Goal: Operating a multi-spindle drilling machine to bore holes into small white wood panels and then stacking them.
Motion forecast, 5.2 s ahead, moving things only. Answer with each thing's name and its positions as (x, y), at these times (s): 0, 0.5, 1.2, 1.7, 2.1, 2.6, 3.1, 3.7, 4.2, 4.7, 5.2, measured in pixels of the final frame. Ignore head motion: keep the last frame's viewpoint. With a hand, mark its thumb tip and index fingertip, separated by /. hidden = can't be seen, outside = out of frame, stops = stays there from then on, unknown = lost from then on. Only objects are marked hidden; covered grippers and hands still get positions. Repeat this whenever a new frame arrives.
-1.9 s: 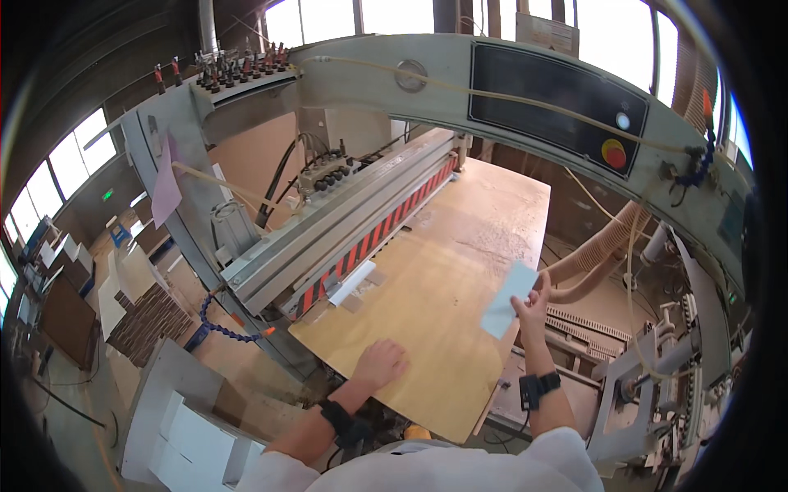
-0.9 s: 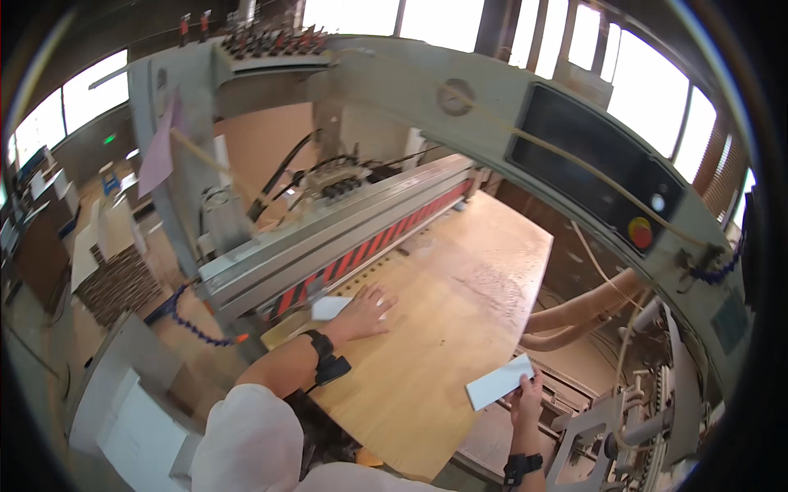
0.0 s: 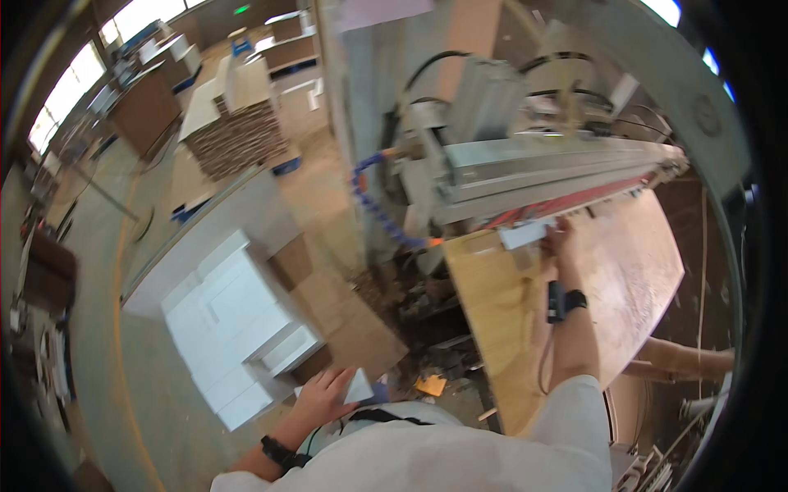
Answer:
small white wood panel: (339, 390) (299, 339) hidden hidden hidden hidden hidden hidden hidden hidden hidden
double stack of white panels: hidden hidden outside outside outside outside outside outside outside (381, 490) (385, 491)
left hand: (358, 402)/(356, 369) (312, 346)/(317, 336) (350, 367)/(366, 349) (421, 483)/(434, 476) outside outside outside unknown
right hand: (552, 228)/(559, 220) (596, 292)/(600, 285) outside outside outside outside outside outside outside (379, 490)/(376, 483) outside/(379, 487)

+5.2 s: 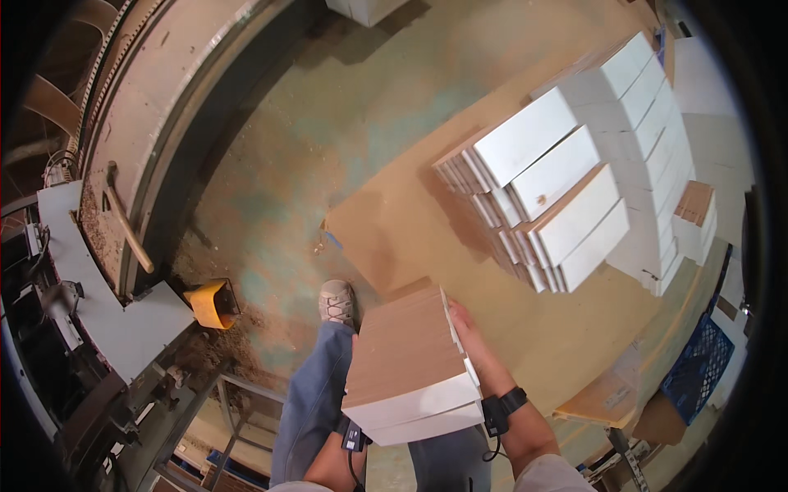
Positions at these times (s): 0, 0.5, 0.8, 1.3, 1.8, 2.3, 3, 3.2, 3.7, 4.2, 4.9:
double stack of white panels: (412, 369) outside hidden hidden hidden hidden hidden hidden hidden hidden hidden
right hand: (452, 312)/(447, 300) (482, 449)/(442, 434) unknown

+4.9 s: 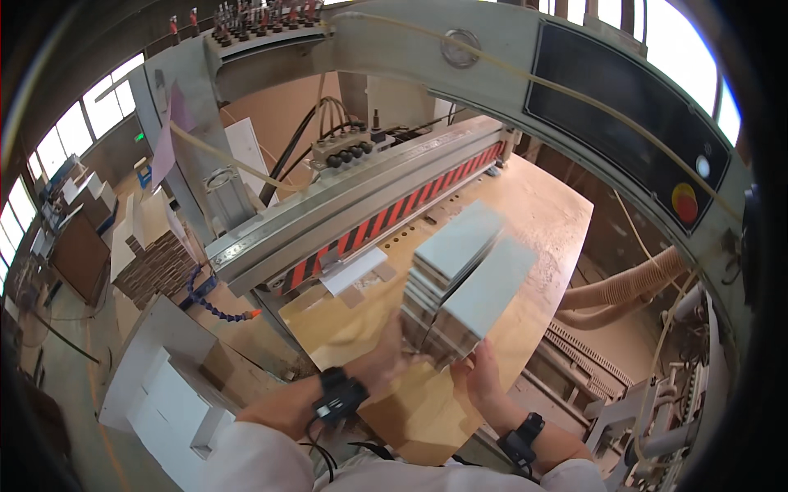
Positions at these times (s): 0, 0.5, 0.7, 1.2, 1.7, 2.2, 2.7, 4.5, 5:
double stack of white panels: (463, 283) (476, 227) (476, 221) stops
left hand: (404, 304)/(422, 314) (428, 248)/(446, 253) (449, 274)/(440, 251) (451, 276)/(443, 263) (479, 472)/(485, 488) outside outside outside outside
right hand: (475, 336)/(472, 327) (494, 270)/(482, 272) (499, 266)/(487, 268) (537, 446)/(530, 432) outside outside outside outside outside

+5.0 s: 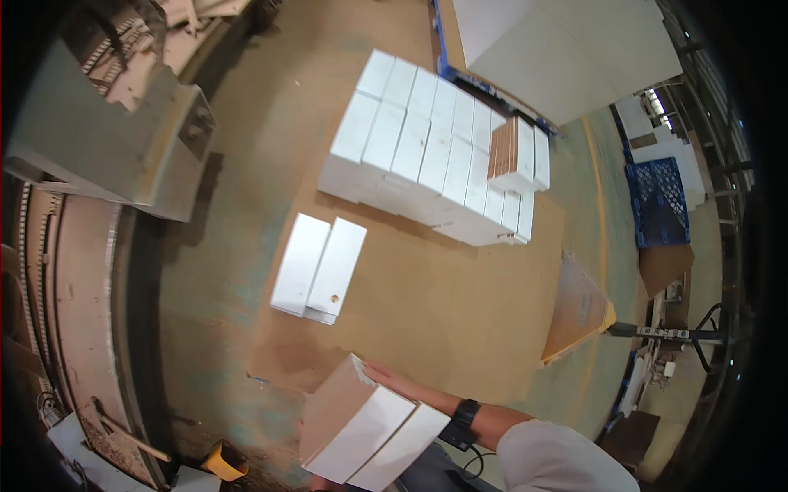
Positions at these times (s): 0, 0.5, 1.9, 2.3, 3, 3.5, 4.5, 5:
double stack of white panels: (369, 424) outside hidden hidden hidden hidden hidden hidden
left hand: (302, 445)/(330, 435) outside unknown

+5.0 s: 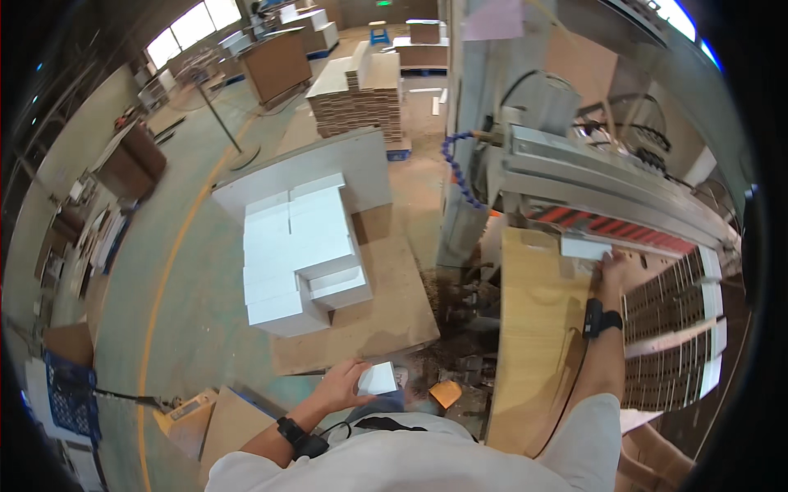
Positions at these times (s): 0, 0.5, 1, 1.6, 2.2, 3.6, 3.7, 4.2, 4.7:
small white wood panel: (364, 380) (349, 282) stops
small white wood panel: (586, 247) (591, 257) (591, 257) (591, 257) (591, 257) (591, 257) (591, 257) (568, 249) (584, 273)
small white wood panel: hidden hidden hidden hidden (707, 377) (711, 395) (710, 395) hidden (619, 367)
left hand: (373, 397)/(369, 366) (370, 300)/(381, 281) (367, 292)/(377, 274) (446, 351)/(458, 327) (454, 367)/(465, 349) (517, 359)/(513, 355) (553, 344)/(550, 331) (598, 269)/(595, 267) (581, 299)/(595, 273)
right hand: (605, 252)/(608, 251) (619, 296)/(631, 291) (591, 347)/(590, 345) (598, 349)/(592, 349) (721, 379)/(721, 380) unknown

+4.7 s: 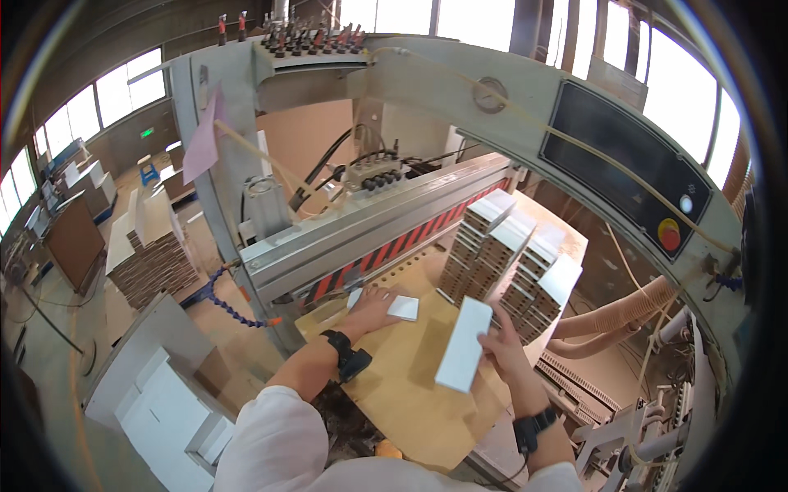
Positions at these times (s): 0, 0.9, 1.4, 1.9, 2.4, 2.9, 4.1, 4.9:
small white wood panel: (383, 304) (256, 450) (216, 437) stops
small white wood panel: (464, 343) (393, 285) (382, 289) (382, 289) (382, 289) (382, 289) (382, 289) (391, 299)
small white wood panel: (560, 278) (560, 278) (560, 278) (560, 278) (560, 278) (560, 278) (427, 390) (451, 377)
left hand: (399, 321)/(396, 294) (279, 456)/(260, 433) (241, 432)/(238, 415) (249, 431)/(250, 421) (314, 425)/(305, 395) (416, 403)/(419, 385) (395, 329)/(398, 319) (425, 316)/(429, 294)
right hand: (480, 338)/(495, 306) (408, 277)/(412, 268) (447, 327)/(451, 318) (451, 327)/(454, 317) (459, 348)/(456, 348) (579, 264)/(589, 260) (449, 363)/(444, 356) (470, 352)/(462, 348)

